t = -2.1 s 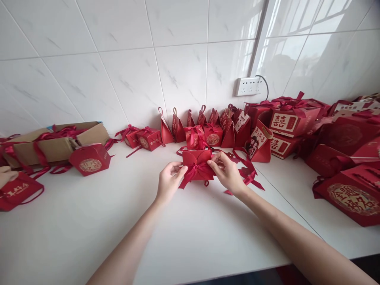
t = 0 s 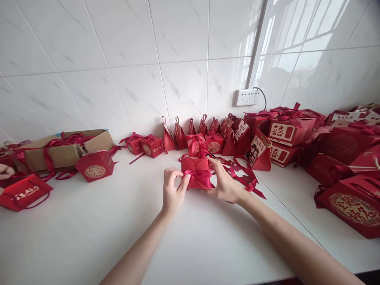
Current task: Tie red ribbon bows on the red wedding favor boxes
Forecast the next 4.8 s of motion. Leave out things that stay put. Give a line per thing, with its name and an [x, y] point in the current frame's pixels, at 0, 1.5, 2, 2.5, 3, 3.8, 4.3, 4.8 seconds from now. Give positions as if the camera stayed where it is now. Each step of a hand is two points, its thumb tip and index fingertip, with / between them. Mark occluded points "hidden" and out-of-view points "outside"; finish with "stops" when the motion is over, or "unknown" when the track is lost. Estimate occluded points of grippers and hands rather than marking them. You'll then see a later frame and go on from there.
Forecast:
right hand: [203, 189]/[205, 156] [203, 189]/[211, 155] [208, 177]/[204, 167] [214, 171]/[219, 175] [214, 169]/[215, 171] [210, 169]/[211, 177] [213, 164]/[215, 177] [213, 166]/[217, 176]

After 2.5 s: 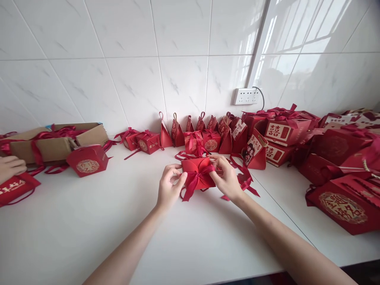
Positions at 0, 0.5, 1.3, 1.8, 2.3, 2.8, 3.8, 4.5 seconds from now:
left hand: [186, 174]/[181, 181] [186, 174]/[181, 181] [185, 173]/[180, 180] [184, 173]/[180, 179] [184, 174]/[180, 179] [185, 174]/[180, 179] [199, 187]/[195, 190] [198, 190]/[195, 194]
right hand: [210, 169]/[215, 173] [210, 167]/[211, 169] [206, 167]/[207, 176] [210, 162]/[211, 176] [209, 165]/[213, 175] [209, 165]/[210, 165] [196, 190]/[202, 155] [194, 191]/[208, 153]

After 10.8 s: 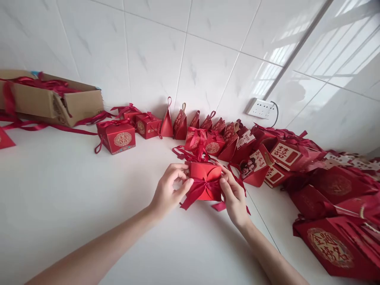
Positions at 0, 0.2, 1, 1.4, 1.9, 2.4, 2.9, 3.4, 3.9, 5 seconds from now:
red favor box with petal lid and ribbon bow: [205, 181] [203, 185] [201, 182] [203, 181] [205, 184] [208, 183] [235, 172] [231, 173] hidden [213, 186]
left hand: [190, 181]/[184, 188] [188, 176]/[182, 184] [200, 193]/[199, 198] [203, 199]/[202, 203] [203, 206]/[204, 211] [203, 209]/[204, 212] [200, 213]/[219, 202] [199, 209]/[217, 200] [211, 242]/[228, 226] [204, 206]/[211, 210]
right hand: [221, 180]/[218, 191] [219, 181]/[223, 192] [202, 199]/[219, 166] [200, 201]/[225, 168] [203, 204]/[229, 170] [205, 203]/[234, 172] [239, 171]/[221, 170] [236, 171]/[221, 171] unknown

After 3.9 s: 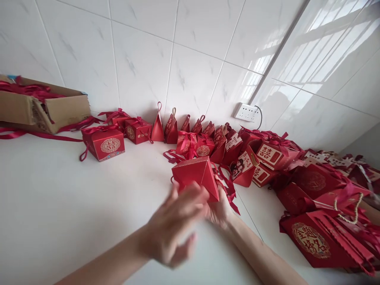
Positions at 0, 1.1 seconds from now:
left hand: [200, 244]/[216, 227] [193, 209]/[200, 211]

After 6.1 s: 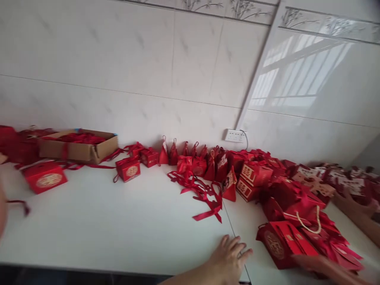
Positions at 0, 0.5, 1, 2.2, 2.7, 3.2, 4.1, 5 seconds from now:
red favor box with gold emblem and ribbon: [129, 169] [129, 169] [132, 171] [182, 192] [180, 193] [177, 190] [174, 192] [164, 199]
left hand: outside/[253, 251] [133, 195]/[128, 184] [136, 173]/[122, 166] [165, 185]/[166, 184] [172, 189]/[164, 196] [164, 184]/[164, 189] [137, 177]/[136, 180] [165, 147]/[173, 145]

